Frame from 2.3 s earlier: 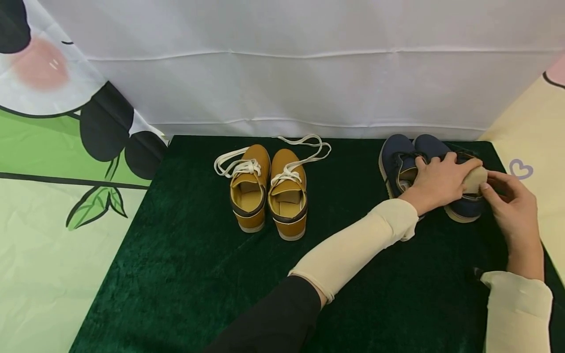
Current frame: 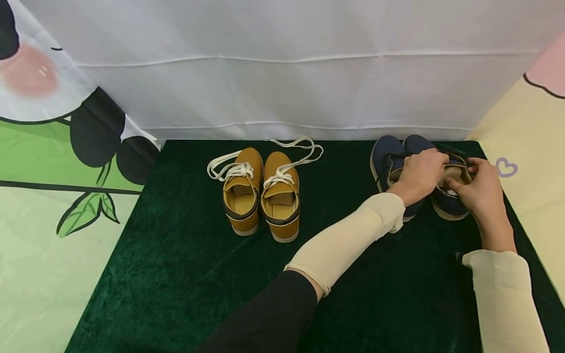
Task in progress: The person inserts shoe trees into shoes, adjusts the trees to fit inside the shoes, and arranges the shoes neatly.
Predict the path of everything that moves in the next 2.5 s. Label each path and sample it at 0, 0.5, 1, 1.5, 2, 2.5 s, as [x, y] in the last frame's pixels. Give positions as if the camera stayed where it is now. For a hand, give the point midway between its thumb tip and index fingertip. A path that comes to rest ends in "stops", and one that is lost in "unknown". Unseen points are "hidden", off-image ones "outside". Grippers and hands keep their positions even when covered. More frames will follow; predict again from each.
right hand: [449, 169] [443, 165] stops

